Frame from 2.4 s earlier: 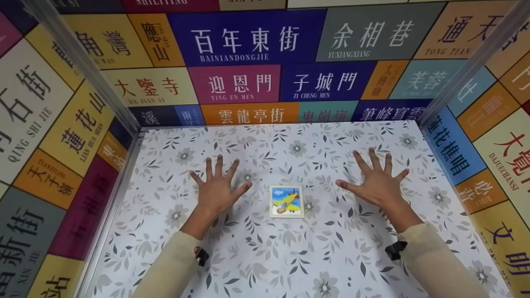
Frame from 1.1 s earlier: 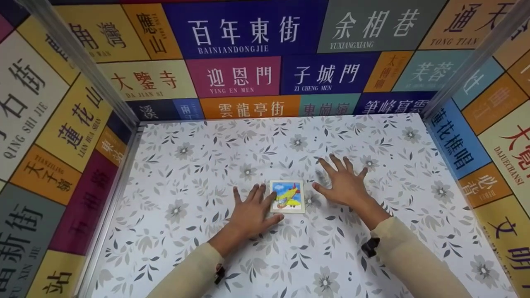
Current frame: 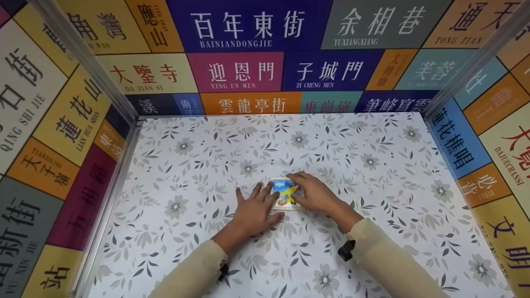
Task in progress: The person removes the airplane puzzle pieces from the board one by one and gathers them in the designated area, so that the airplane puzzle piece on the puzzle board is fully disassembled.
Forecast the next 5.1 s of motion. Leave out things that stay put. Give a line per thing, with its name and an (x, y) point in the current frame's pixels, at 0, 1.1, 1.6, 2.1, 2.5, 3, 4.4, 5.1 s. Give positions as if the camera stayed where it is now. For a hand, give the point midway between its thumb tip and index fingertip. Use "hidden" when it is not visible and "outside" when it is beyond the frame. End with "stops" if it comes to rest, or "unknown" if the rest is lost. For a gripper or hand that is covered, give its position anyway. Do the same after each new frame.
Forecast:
right hand: (293, 181) (286, 178) stops

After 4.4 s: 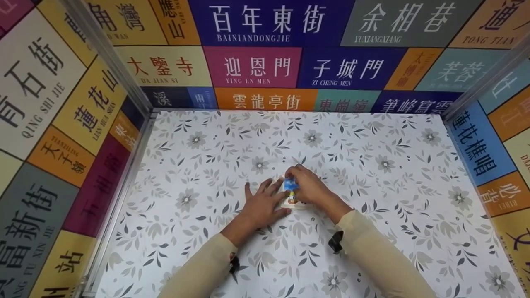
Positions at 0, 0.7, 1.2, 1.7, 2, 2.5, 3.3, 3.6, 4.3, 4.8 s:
blue puzzle piece with cloud: (289, 184) (289, 184) (288, 183) (296, 180) (304, 180) (324, 184) (337, 185) stops
right hand: (296, 181) (295, 178) (293, 179) (297, 176) (308, 176) (329, 180) (342, 182) (342, 183) (336, 180) (319, 181)

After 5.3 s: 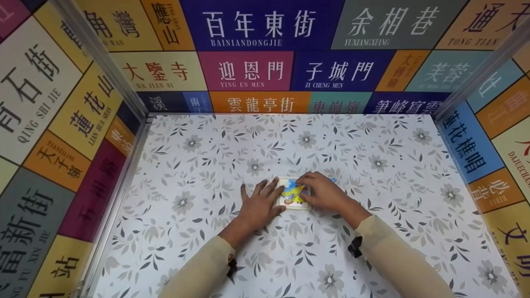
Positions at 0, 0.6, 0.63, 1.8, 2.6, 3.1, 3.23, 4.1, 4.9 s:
blue sky puzzle piece: (293, 184) (293, 184) (293, 184) (294, 184) (293, 183) (294, 184) (295, 185) (296, 184) (336, 179)
right hand: (302, 186) (301, 184) (301, 184) (298, 179) (298, 183) (298, 181) (297, 182) (297, 180) (337, 176)

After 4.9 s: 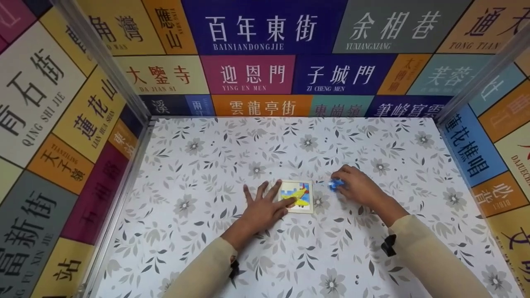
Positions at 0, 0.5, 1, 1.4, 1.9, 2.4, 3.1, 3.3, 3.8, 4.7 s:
blue sky puzzle piece: (338, 182) (351, 185) stops
right hand: (339, 180) (353, 183) (354, 184) (354, 185) (353, 186) (336, 179) (310, 181) (306, 182) (305, 183) (305, 187)

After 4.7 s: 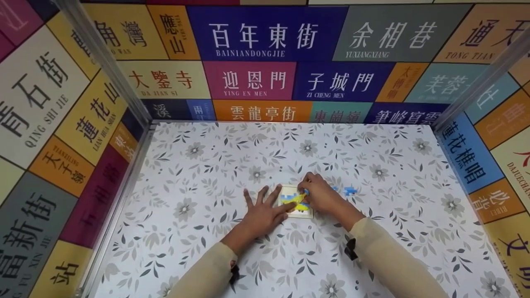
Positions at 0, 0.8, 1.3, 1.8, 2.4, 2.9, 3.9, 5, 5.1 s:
airplane nose puzzle piece: (305, 192) (306, 190) (319, 188) (341, 189) (363, 189) stops
right hand: (305, 192) (306, 188) (321, 184) (342, 184) (363, 184) (371, 193) (370, 192) (326, 188) (320, 189)

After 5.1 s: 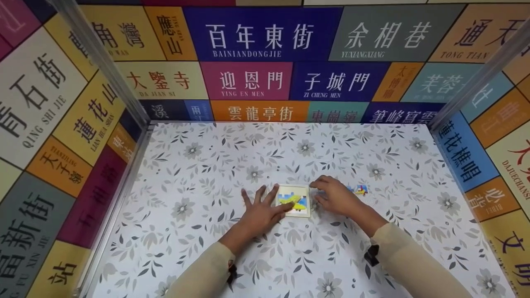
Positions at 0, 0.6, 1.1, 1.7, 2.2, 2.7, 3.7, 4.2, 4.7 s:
blue and yellow wing puzzle piece: (283, 199) (283, 199) (283, 199) (284, 200) (283, 200) (283, 199) (305, 196) (321, 200) (331, 206)
right hand: (317, 188) (294, 189) (292, 188) (291, 188) (289, 189) (288, 190) (311, 189) (329, 193) (338, 202)

